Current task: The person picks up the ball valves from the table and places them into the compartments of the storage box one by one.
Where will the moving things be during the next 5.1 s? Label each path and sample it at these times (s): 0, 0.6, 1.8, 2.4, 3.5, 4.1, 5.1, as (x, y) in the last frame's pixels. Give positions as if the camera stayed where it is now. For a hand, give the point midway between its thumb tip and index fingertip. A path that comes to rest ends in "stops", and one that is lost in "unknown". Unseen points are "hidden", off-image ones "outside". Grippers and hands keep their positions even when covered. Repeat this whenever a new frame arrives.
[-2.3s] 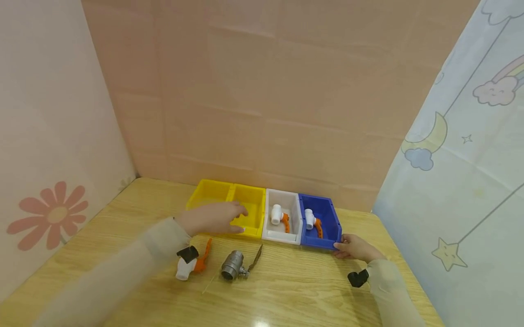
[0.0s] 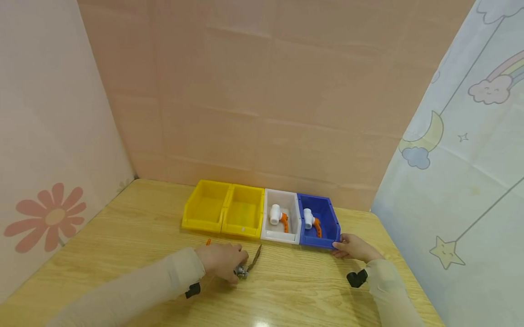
silver metal ball valve: (238, 269) (239, 270) (238, 271) (232, 259) (244, 207) (247, 212) (250, 216)
left hand: (244, 280) (243, 277) (240, 278) (233, 267) (246, 214) (246, 220) (249, 222)

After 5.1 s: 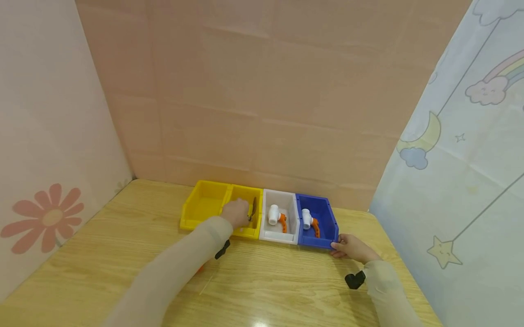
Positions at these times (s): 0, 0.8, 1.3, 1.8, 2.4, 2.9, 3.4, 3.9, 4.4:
left hand: (247, 222) (249, 225) (249, 226) (250, 225) (251, 207) (236, 206) (208, 223) (197, 244) (200, 257)

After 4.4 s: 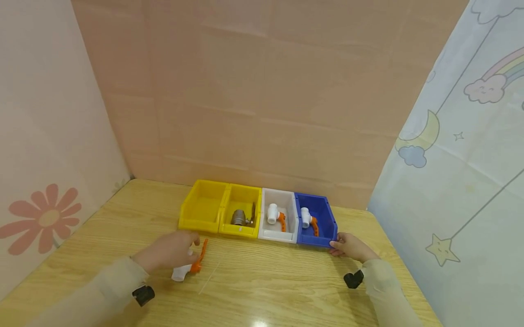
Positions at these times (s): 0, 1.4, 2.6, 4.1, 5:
white ball valve with orange handle: (187, 267) (189, 266) (191, 250) (210, 201) (212, 207)
left hand: (199, 257) (194, 275) (196, 261) (214, 208) (214, 213)

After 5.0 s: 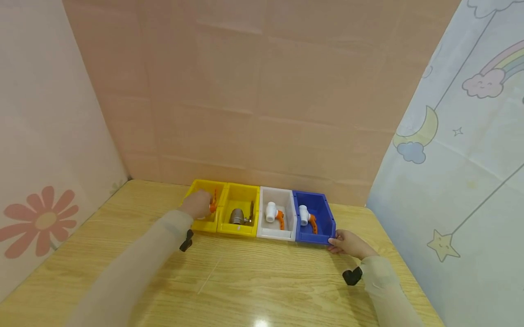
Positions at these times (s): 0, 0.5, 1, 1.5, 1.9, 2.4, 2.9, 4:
left hand: (211, 212) (211, 213) (210, 216) (213, 216) (213, 216) (212, 216) (212, 216) (210, 199)

